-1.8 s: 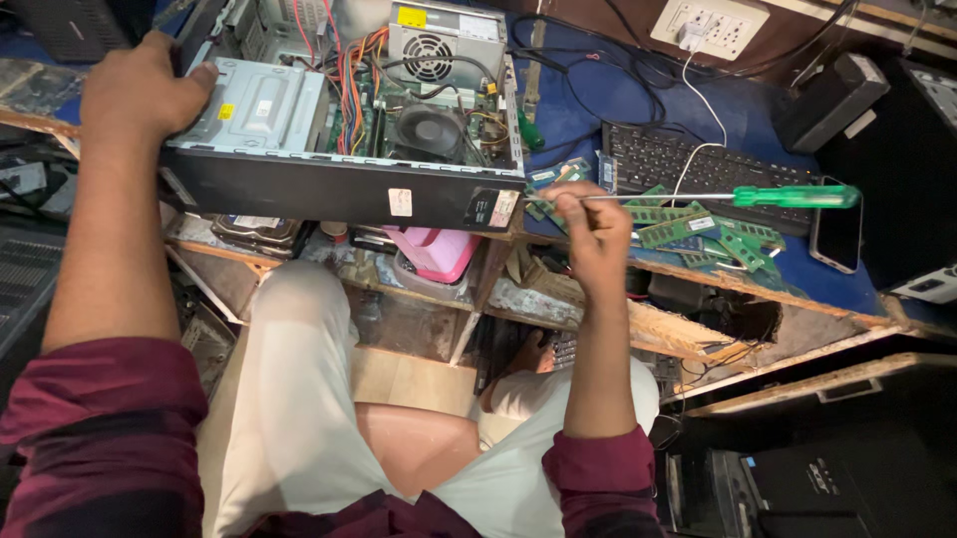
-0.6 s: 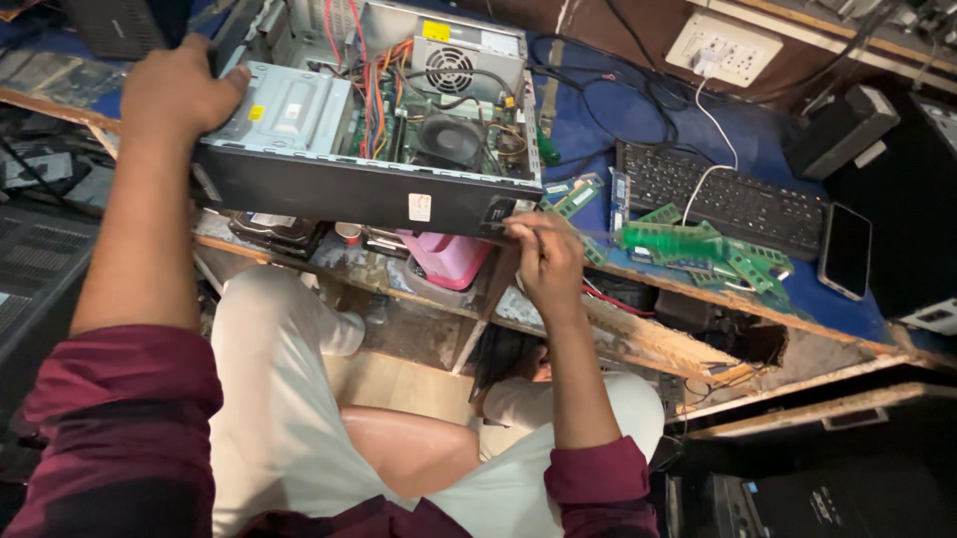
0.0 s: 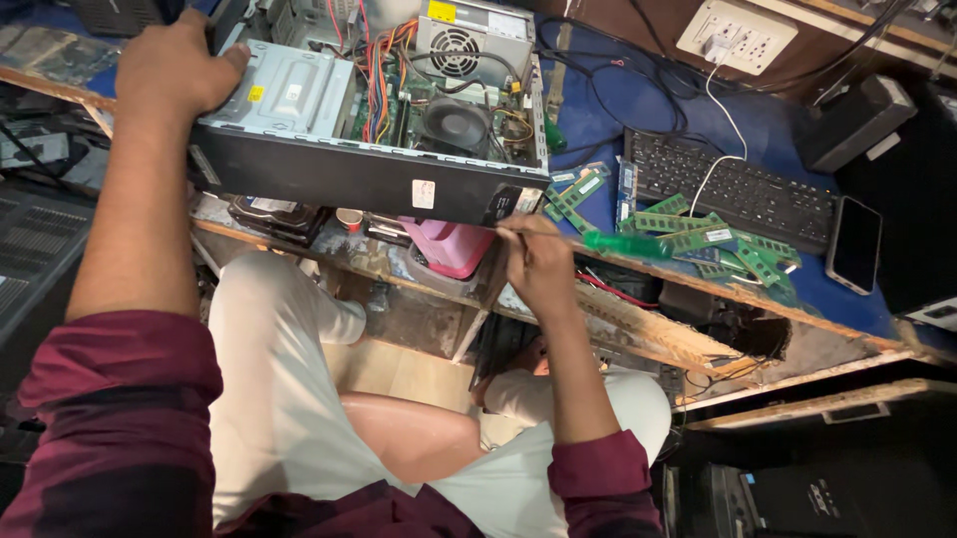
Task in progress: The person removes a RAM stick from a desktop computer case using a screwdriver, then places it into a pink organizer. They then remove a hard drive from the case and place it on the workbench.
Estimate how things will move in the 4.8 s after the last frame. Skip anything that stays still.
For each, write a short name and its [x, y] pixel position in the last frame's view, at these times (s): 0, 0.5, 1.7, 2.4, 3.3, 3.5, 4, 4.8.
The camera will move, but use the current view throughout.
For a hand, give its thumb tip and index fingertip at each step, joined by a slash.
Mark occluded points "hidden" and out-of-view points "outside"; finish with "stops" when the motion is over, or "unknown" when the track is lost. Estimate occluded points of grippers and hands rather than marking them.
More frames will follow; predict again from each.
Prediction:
long green-handled screwdriver: [586, 239] [634, 252] [657, 217] [706, 235] [684, 233] [679, 237] [686, 219] [680, 248]
right hand: [506, 230]/[505, 228] [532, 218]/[529, 219] [553, 214]/[555, 215] [583, 217]/[579, 222] [576, 210]/[567, 210] stops

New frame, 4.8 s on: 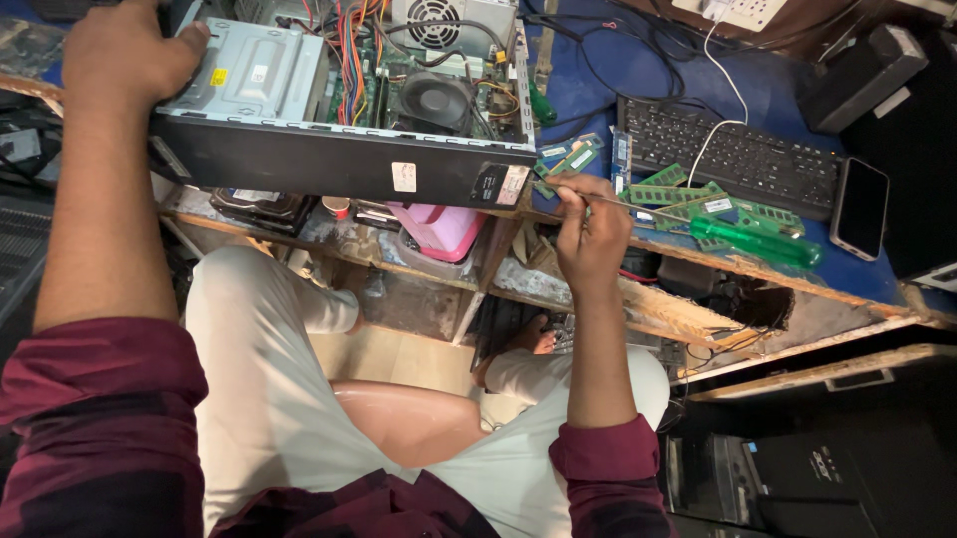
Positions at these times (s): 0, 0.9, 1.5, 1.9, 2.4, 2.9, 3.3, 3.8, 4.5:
long green-handled screwdriver: [677, 220] [653, 213] [654, 209] [629, 193] [607, 172] [611, 179] [616, 200] [692, 221] [553, 198]
right hand: [569, 185]/[562, 188] [558, 184]/[551, 183] [558, 181]/[553, 181] [550, 185]/[546, 180] [540, 185]/[540, 185] [539, 192]/[538, 190] [537, 192]/[534, 194] [565, 186]/[559, 191] [493, 148]/[486, 132]

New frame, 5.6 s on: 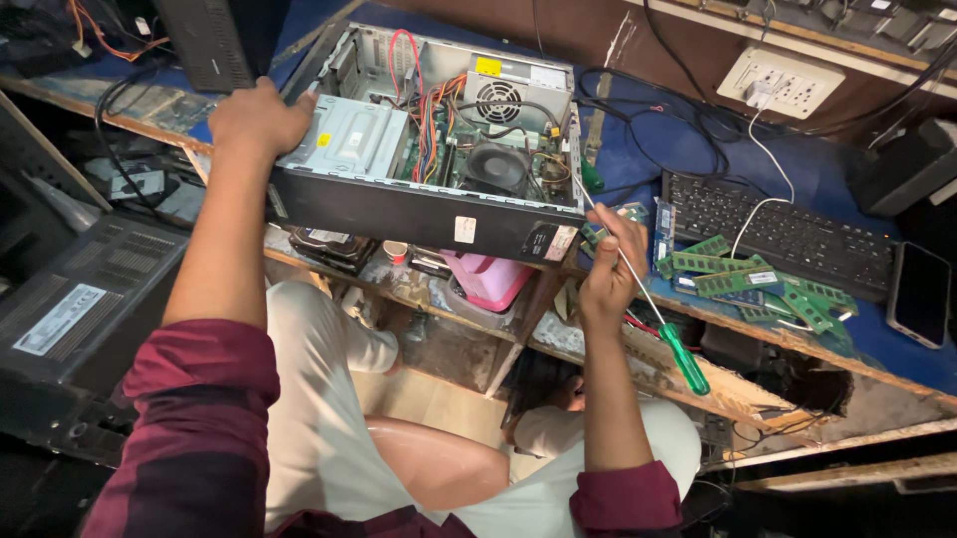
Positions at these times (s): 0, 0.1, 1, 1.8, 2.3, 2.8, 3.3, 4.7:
long green-handled screwdriver: [644, 291] [647, 293] [685, 163] [752, 229] [763, 227] [751, 220] stops
green RAM stick: hidden hidden [614, 256] [614, 256] [614, 256] [614, 256] [614, 260] [593, 229]
left hand: [312, 94]/[263, 94] [312, 90]/[262, 103] [321, 95]/[261, 124] [310, 108]/[257, 122] stops
right hand: [607, 232]/[598, 205] [609, 234]/[600, 207] [665, 221]/[670, 229] [767, 267]/[776, 276] [752, 273]/[760, 252] [607, 272]/[625, 257] [620, 264]/[624, 250] [592, 235]/[597, 230]

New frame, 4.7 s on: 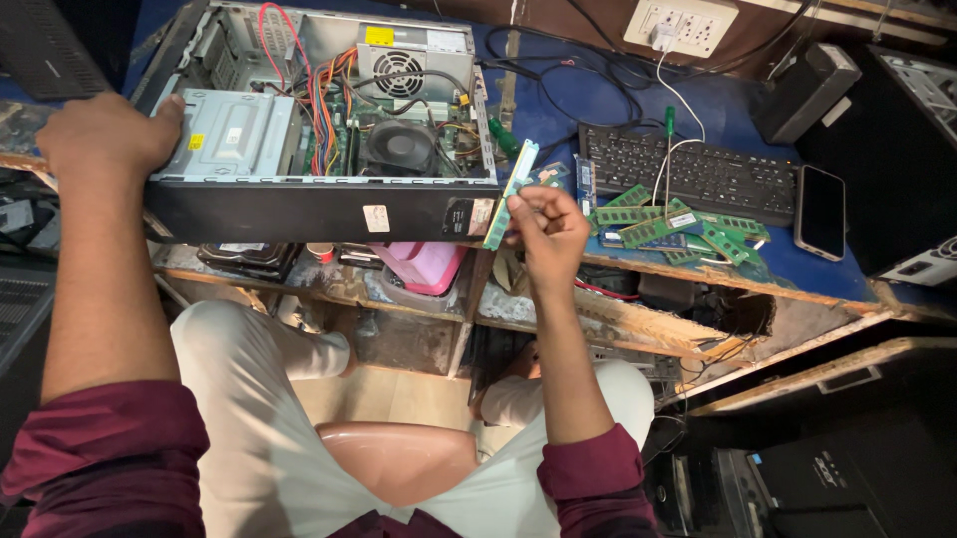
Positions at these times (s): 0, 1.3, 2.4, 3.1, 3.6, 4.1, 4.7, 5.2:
green RAM stick: [511, 194] [506, 198] [478, 188] [474, 183] [439, 171] stops
right hand: [515, 200]/[521, 194] [516, 212]/[511, 190] [480, 196]/[484, 175] [497, 213]/[500, 202] [480, 198]/[483, 186] [477, 202]/[483, 178] [476, 205]/[486, 176] [484, 200]/[485, 186]

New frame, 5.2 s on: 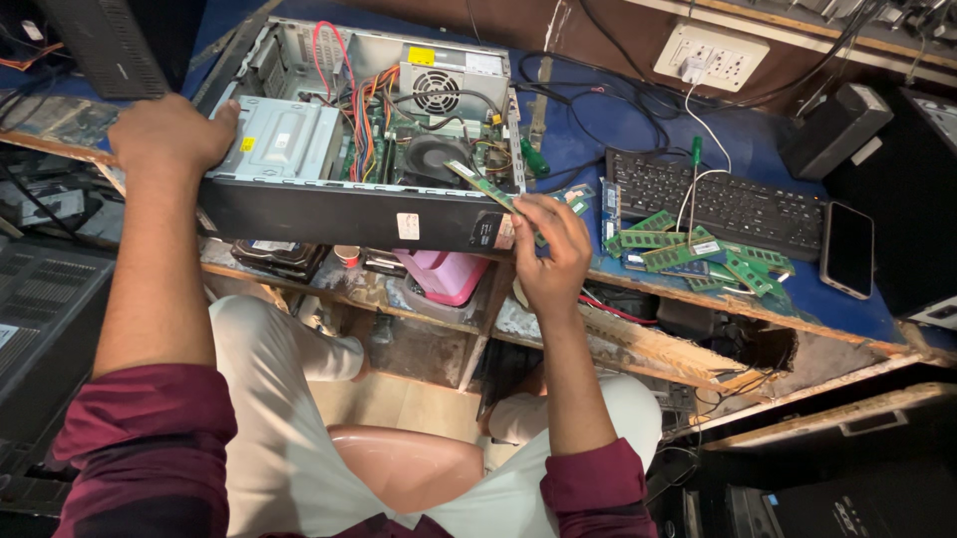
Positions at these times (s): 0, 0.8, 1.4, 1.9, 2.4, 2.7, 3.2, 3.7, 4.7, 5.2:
green RAM stick: [486, 187] [490, 190] [487, 188] [489, 189] [489, 190] [493, 187] [493, 188] [489, 189] [548, 203] [548, 202]

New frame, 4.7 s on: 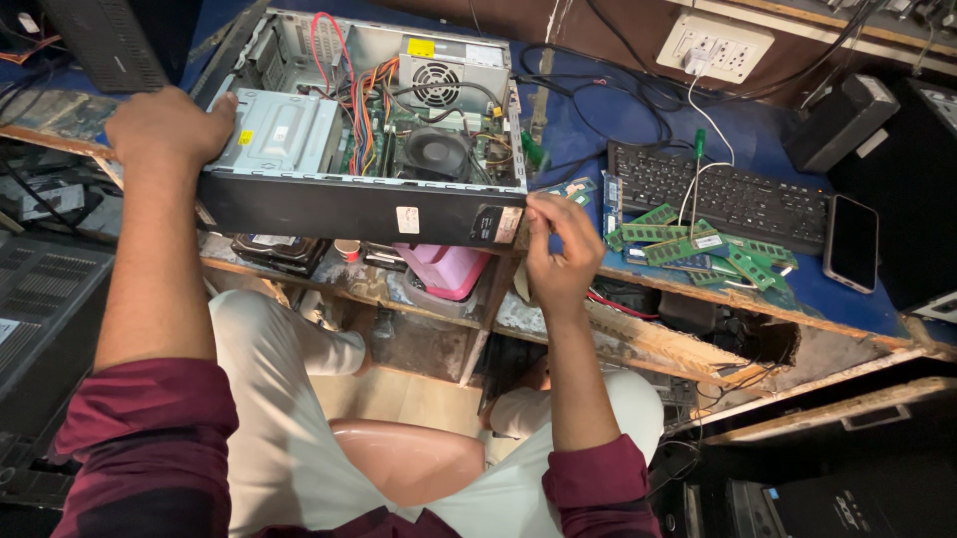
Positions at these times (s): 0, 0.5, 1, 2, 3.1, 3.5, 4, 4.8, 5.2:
right hand: [534, 207]/[533, 199] [532, 211]/[531, 201] [532, 209]/[557, 180] [591, 210]/[612, 176] [533, 221]/[545, 184] [531, 227]/[542, 186] [526, 228]/[534, 192] stops

